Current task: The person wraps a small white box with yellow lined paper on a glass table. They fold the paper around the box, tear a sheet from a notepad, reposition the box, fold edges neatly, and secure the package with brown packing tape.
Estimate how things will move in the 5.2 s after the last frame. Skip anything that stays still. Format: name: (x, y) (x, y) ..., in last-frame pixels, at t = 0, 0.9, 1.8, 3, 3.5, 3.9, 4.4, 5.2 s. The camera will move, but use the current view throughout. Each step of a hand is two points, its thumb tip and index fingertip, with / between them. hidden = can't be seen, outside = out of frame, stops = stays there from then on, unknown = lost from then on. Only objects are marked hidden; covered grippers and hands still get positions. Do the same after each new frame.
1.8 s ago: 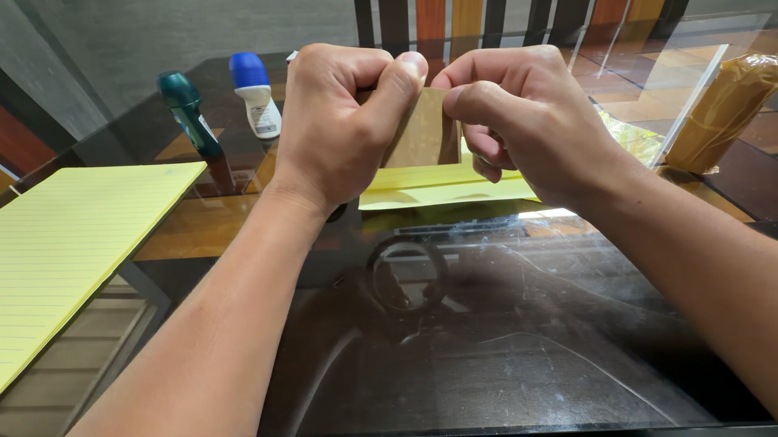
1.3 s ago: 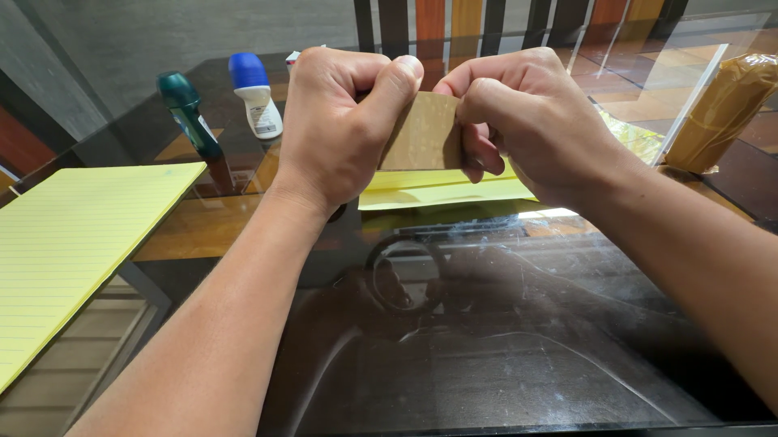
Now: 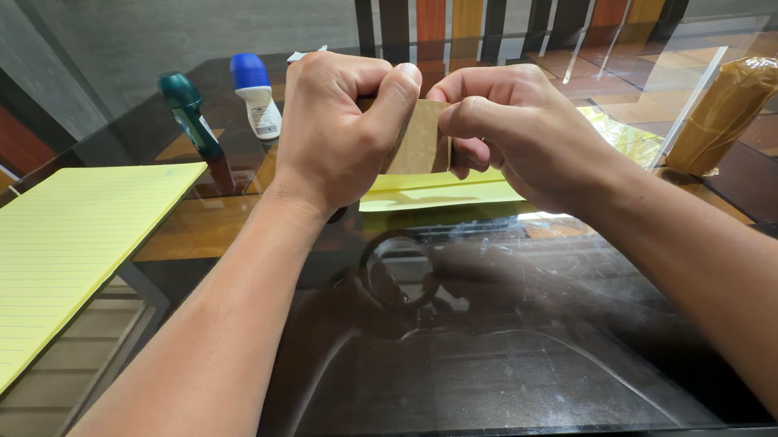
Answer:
brown packing tape roll: (419, 140) (403, 98) (457, 86) (494, 186) (489, 199) (485, 217) (488, 220) (483, 225)
left hand: (411, 69)/(390, 116) (348, 16)/(366, 82) (428, 22)/(409, 86) (457, 140)/(462, 129) (461, 145)/(457, 139) (464, 157)/(450, 161) (460, 162)/(447, 166) (458, 160)/(443, 170)
right hand: (449, 123)/(429, 126) (437, 108)/(436, 38) (476, 49)/(456, 73) (512, 154)/(480, 168) (490, 168)/(463, 180) (476, 186)/(461, 191) (475, 186)/(464, 196) (471, 190)/(454, 197)

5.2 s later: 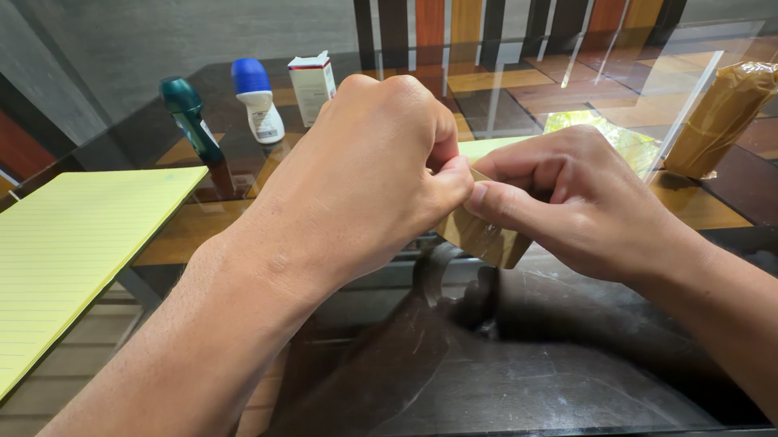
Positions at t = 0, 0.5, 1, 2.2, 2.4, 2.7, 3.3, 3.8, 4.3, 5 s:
brown packing tape roll: (484, 228) (485, 227) (487, 228) (471, 232) (468, 222) stops
left hand: (458, 164)/(443, 173) (461, 165)/(439, 179) (458, 165)/(440, 177) (446, 176)/(422, 176) (450, 167)/(429, 172) (446, 176)/(434, 176) (443, 181)/(418, 190) (440, 176)/(429, 180) (444, 182)/(419, 191) (444, 177)/(425, 190)
right hand: (471, 193)/(454, 201) (474, 193)/(468, 212) (476, 191)/(473, 214) (457, 200)/(440, 208) (459, 201)/(452, 216) (456, 206)/(449, 220) (456, 208)/(457, 214) (453, 208)/(471, 219) (456, 208)/(469, 214) (452, 210)/(464, 210)

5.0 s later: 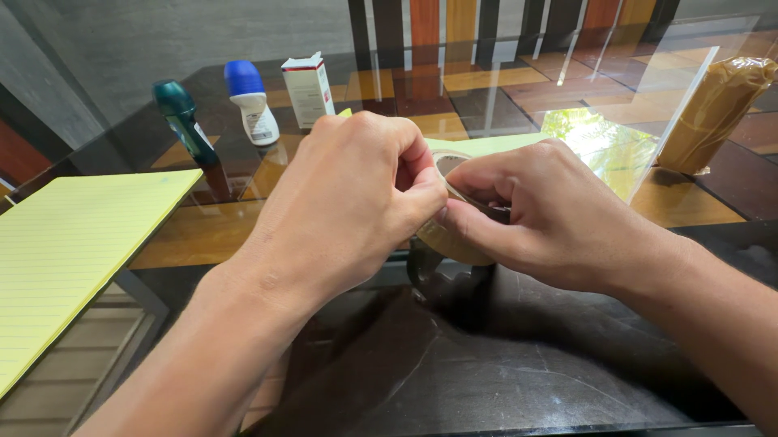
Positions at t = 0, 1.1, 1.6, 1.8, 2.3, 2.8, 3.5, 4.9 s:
left hand: (435, 177)/(416, 190) (419, 176)/(405, 190) (413, 169)/(413, 185) (410, 175)/(414, 196) (425, 185)/(422, 195) (405, 189)/(404, 205) (395, 181)/(400, 151) (410, 205)/(418, 108)
right hand: (444, 210)/(456, 210) (438, 209)/(461, 225) (449, 203)/(440, 212) (444, 205)/(449, 223) (445, 200)/(459, 223) (444, 207)/(452, 222) (448, 207)/(442, 220) (457, 201)/(459, 220)

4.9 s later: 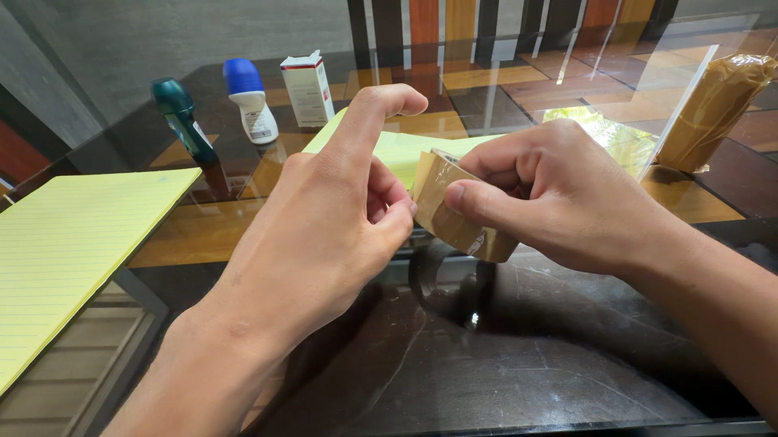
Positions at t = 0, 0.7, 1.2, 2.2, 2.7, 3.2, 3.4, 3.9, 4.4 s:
brown packing tape roll: (459, 211) (462, 209) (460, 206) (381, 242) (355, 237) (373, 237) (391, 229) (319, 213) (273, 184)
left hand: (409, 203)/(418, 106) (399, 192)/(410, 146) (419, 175)/(416, 186) (297, 197)/(313, 206) (284, 179)/(291, 187) (301, 127)/(312, 143) (345, 181)/(369, 129) (292, 207)/(311, 155) (235, 188)/(245, 141)
right hand: (456, 199)/(458, 218) (453, 193)/(451, 212) (462, 194)/(467, 222) (420, 250)/(398, 257) (409, 250)/(392, 266) (436, 227)/(419, 239) (455, 216)/(442, 237) (480, 172)/(451, 167) (495, 121)/(485, 117)

